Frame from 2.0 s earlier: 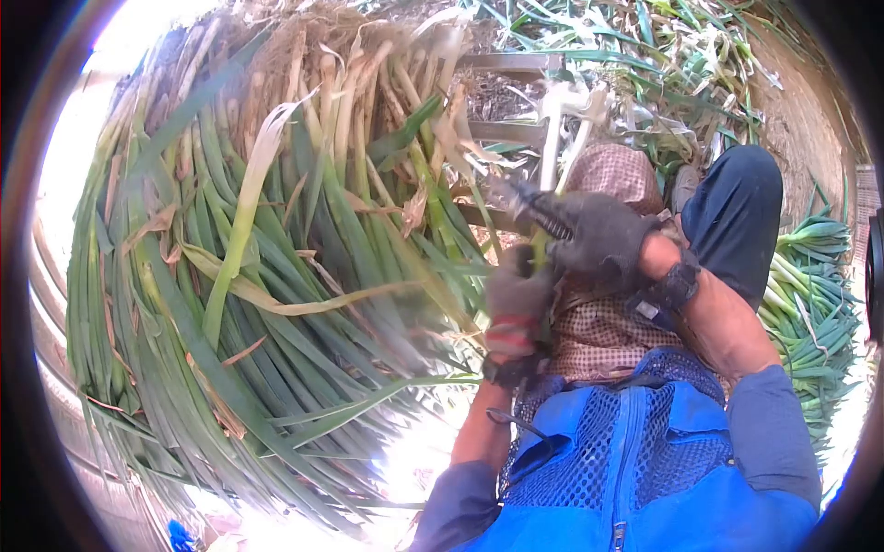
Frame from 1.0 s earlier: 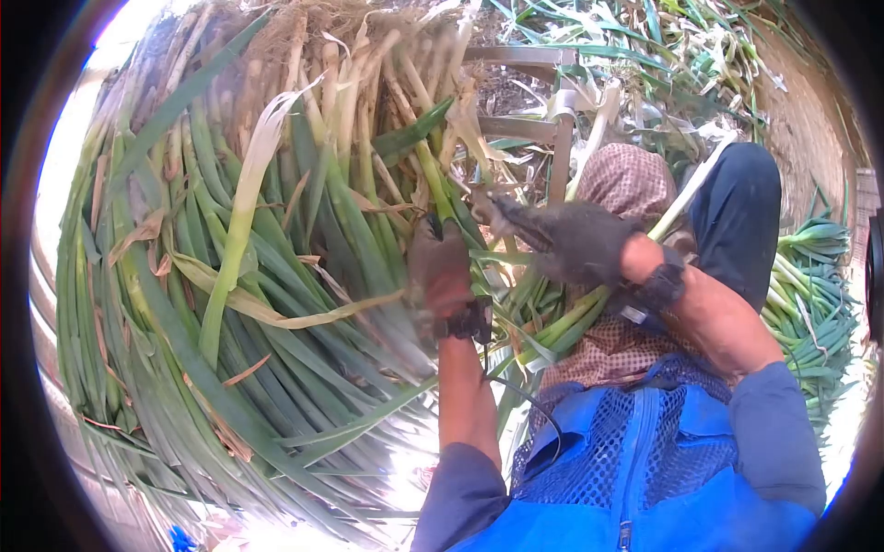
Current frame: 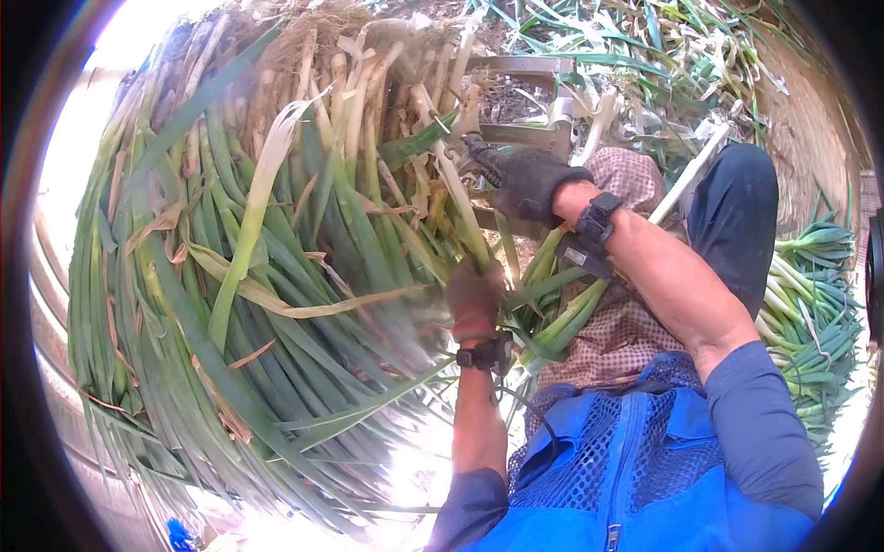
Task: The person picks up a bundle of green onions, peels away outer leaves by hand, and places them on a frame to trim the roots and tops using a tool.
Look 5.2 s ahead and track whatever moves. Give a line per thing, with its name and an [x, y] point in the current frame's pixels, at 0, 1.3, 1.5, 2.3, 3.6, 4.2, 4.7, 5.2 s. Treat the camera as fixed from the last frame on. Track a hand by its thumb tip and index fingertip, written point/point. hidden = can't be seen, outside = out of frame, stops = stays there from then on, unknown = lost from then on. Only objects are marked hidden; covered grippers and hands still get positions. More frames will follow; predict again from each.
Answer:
air nozzle peeling tool: [477, 157] [534, 222] [542, 220] [526, 227] [539, 226] [536, 233] [506, 146] [499, 169]
green onion: [477, 248] [574, 203] [574, 203] [574, 203] hidden hidden hidden hidden
green onion with dry leaves: [403, 207] [414, 204] [430, 203] [503, 182] stops
slender green onion: hidden hidden hidden [465, 213] [479, 205] [481, 220] [480, 220] [492, 237]
left hand: [492, 262]/[482, 264] [421, 196]/[399, 197] [438, 206]/[426, 218] [463, 230]/[453, 217] [492, 217]/[482, 217] [488, 231]/[466, 219] [490, 235]/[480, 220] [498, 254]/[491, 239]
right hand: [506, 192]/[475, 149] [570, 273]/[546, 216] [577, 272]/[558, 220] [568, 271]/[531, 216] [583, 263]/[553, 215] [587, 284]/[557, 242] [537, 186]/[515, 148] [532, 204]/[505, 157]

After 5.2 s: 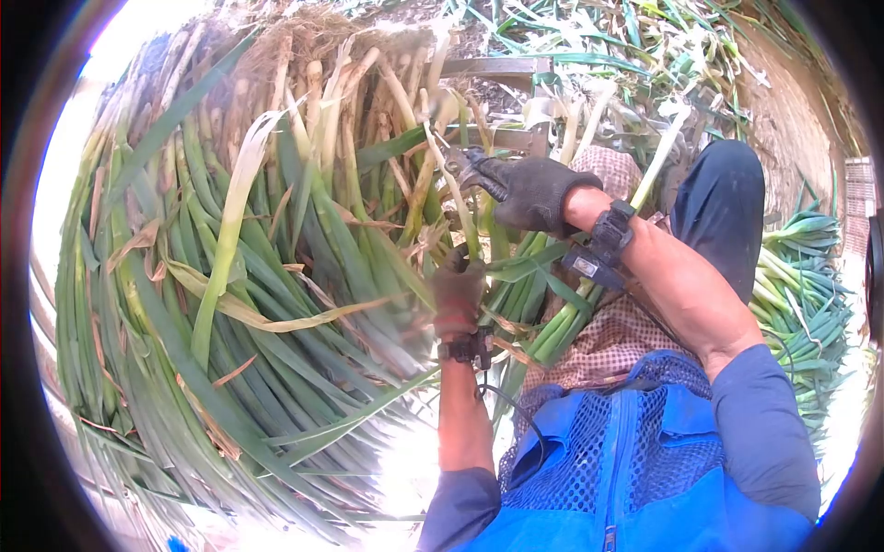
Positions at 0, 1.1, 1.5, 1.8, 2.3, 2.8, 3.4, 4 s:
air nozzle peeling tool: [477, 172] [581, 173] [600, 192] [556, 240] [519, 229] [485, 180] [544, 161] [508, 206]
slender green onion: [471, 241] outside [510, 90] [541, 246] [501, 226] stops
thick green onion: hidden hidden hidden [415, 197] [405, 214] [404, 192] [435, 113] [437, 209]
left hand: [479, 259]/[471, 243] outside [450, 143]/[456, 147] [529, 291]/[523, 275] [439, 235]/[429, 225] [422, 220]/[410, 225] [468, 137]/[451, 152] [480, 243]/[472, 239]
right hand: [510, 207]/[482, 161] [600, 242]/[590, 169] [626, 266]/[605, 192] [596, 291]/[562, 225] [543, 270]/[512, 198] [500, 219]/[483, 160] [571, 227]/[557, 156] [533, 243]/[509, 186]

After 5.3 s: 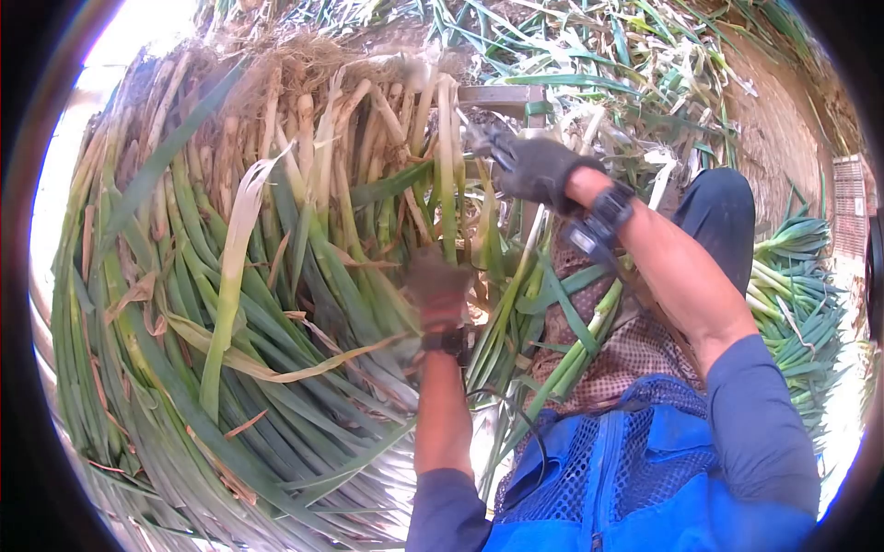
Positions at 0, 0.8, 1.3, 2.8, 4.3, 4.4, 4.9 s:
air nozzle peeling tool: [492, 145] [512, 227] [516, 221] [520, 252] [506, 185] [502, 198] [508, 227]
thick green onion: [449, 235] [454, 260] [479, 287] [487, 254] stops
thin green onion: hidden hidden [434, 257] [454, 246] [476, 271] [477, 270] [467, 246]
green onion: hidden hidden hidden [426, 235] [426, 235] [426, 235] [414, 191]
left hand: [459, 266]/[444, 247] [464, 271]/[451, 252] [498, 297]/[480, 273] [466, 258]/[448, 247] [490, 284]/[472, 273] [493, 286]/[477, 277] [432, 217]/[405, 200]
right hand: [502, 181]/[496, 142] [530, 266]/[516, 219] [538, 265]/[522, 207] [555, 291]/[521, 238] [525, 217]/[523, 187] [524, 234]/[521, 202] [530, 275]/[508, 203]

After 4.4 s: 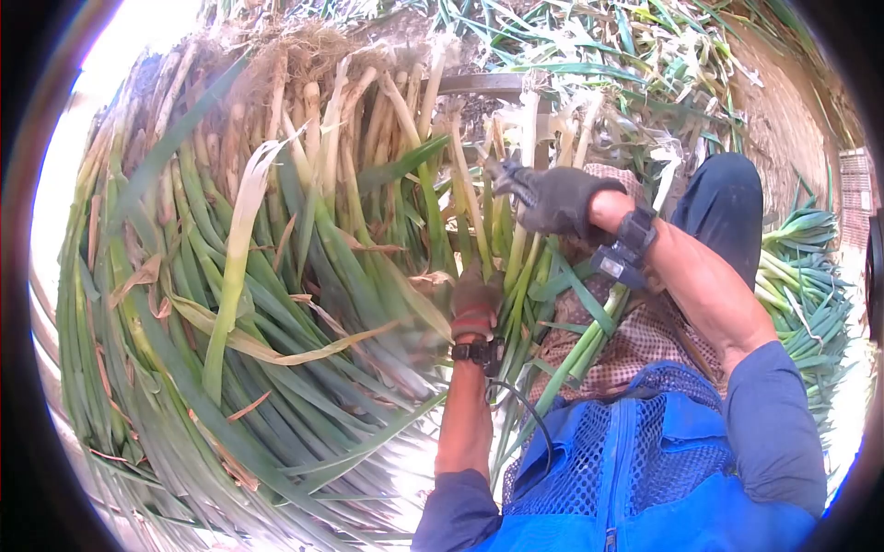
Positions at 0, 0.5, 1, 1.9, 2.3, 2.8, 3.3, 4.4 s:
air nozzle peeling tool: [508, 181] [514, 208] [517, 204] [474, 168] [488, 189] [533, 215] [525, 212] [547, 174]
thin green onion: [483, 251] [472, 223] [472, 223] [472, 223] [472, 223] hidden hidden hidden
green onion: [434, 221] [420, 175] [459, 227] [458, 236] [466, 248] [485, 246] [484, 214] [483, 220]
left hand: [500, 271]/[484, 262] [439, 202]/[412, 186] [468, 243]/[455, 228] [469, 261]/[450, 243] [476, 261]/[457, 245] [501, 281]/[488, 255] [481, 216]/[479, 223] [483, 220]/[461, 222]
right hand: [531, 216]/[528, 186] [537, 255]/[514, 184] [546, 254]/[520, 182] [505, 199]/[492, 170] [513, 225]/[490, 170] [558, 259]/[536, 197] [547, 252]/[539, 208] [565, 217]/[554, 174]

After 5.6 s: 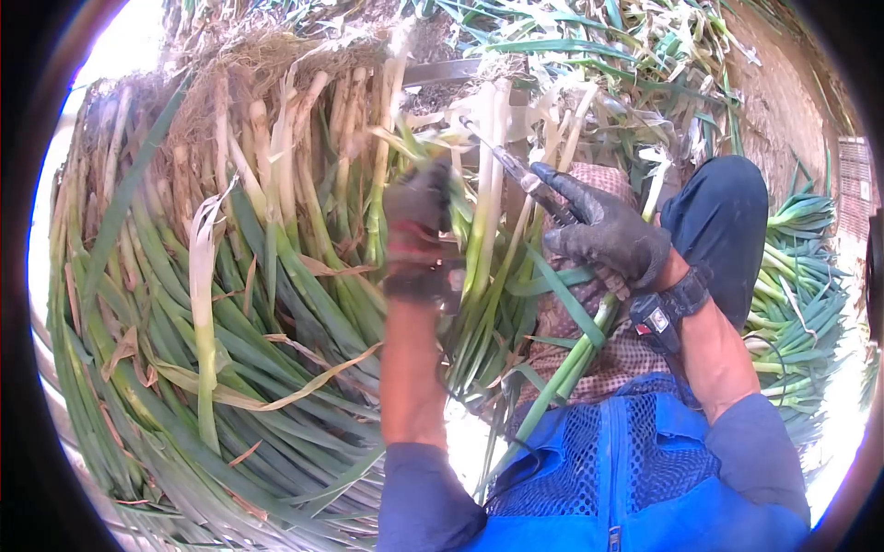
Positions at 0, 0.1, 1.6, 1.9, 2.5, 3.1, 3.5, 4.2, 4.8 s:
air nozzle peeling tool: [536, 189] [534, 188] [447, 191] [446, 236] [432, 167] [467, 211] [435, 287] [412, 244] [414, 220]
green onion: [449, 186] [436, 165] [429, 237] [429, 237] [429, 237] hidden hidden hidden hidden
green onion: [374, 214] hidden [405, 237] [402, 243] [406, 259] [482, 253] stops
thick green onion: hidden hidden [293, 261] [293, 261] [293, 261] [293, 261] [292, 262] [376, 277] [377, 283]
left hand: [440, 159]/[447, 172] [416, 132]/[424, 142] [419, 250]/[408, 259] [416, 252]/[409, 257] [421, 267]/[416, 273] [376, 295]/[339, 292] [313, 261]/[276, 266] [407, 289]/[390, 277] [408, 295]/[399, 285]
right hand: [553, 238]/[537, 178] [552, 238]/[537, 174] [461, 227]/[450, 170] [475, 284]/[465, 218] [452, 196]/[434, 148] [489, 266]/[469, 194] [491, 339]/[454, 265] [455, 289]/[416, 221] [454, 267]/[420, 199]

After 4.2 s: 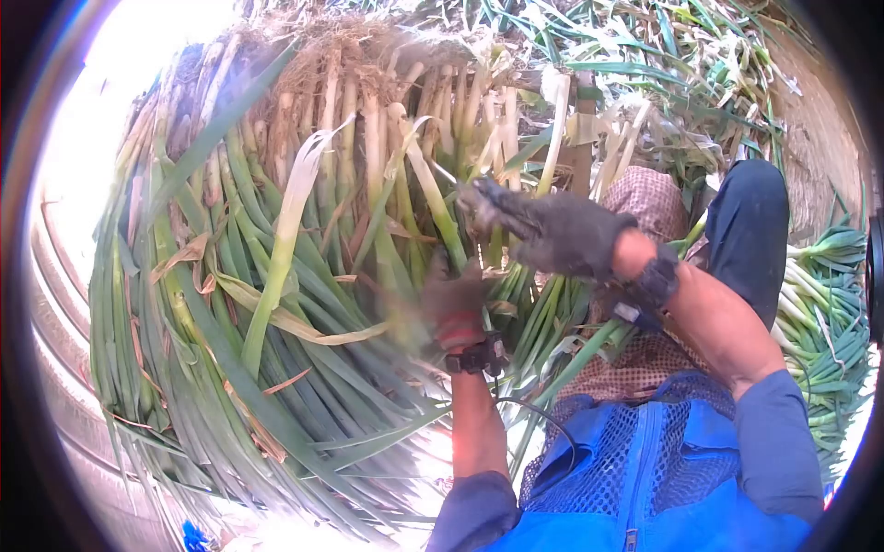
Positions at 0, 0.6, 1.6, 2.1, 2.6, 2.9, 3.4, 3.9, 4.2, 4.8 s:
air nozzle peeling tool: [490, 207] [494, 187] [484, 268] [473, 291] [457, 204] [439, 167] [466, 194] [466, 170] [513, 186] [505, 240]
thick green onion: [450, 237] [455, 237] [603, 203] stops
thick green onion: [383, 235] [383, 235] [385, 251] [415, 243] [424, 256] [427, 257] [437, 261] [453, 265] [525, 263] [593, 221]
left hand: [473, 262]/[458, 250] [472, 268]/[465, 259] [390, 266]/[373, 264] [428, 271]/[404, 270] [449, 273]/[424, 274] [451, 278]/[436, 273] [462, 280]/[451, 274] [476, 280]/[467, 280] [541, 291]/[522, 280] [432, 240]/[403, 232]
right hand: [524, 251]/[496, 189] [525, 232]/[501, 171] [533, 311]/[495, 238] [507, 324]/[471, 255] [488, 249]/[466, 198] [477, 211]/[451, 171] [501, 239]/[480, 188] [502, 217]/[473, 168] [536, 229]/[523, 183] [529, 287]/[503, 215]

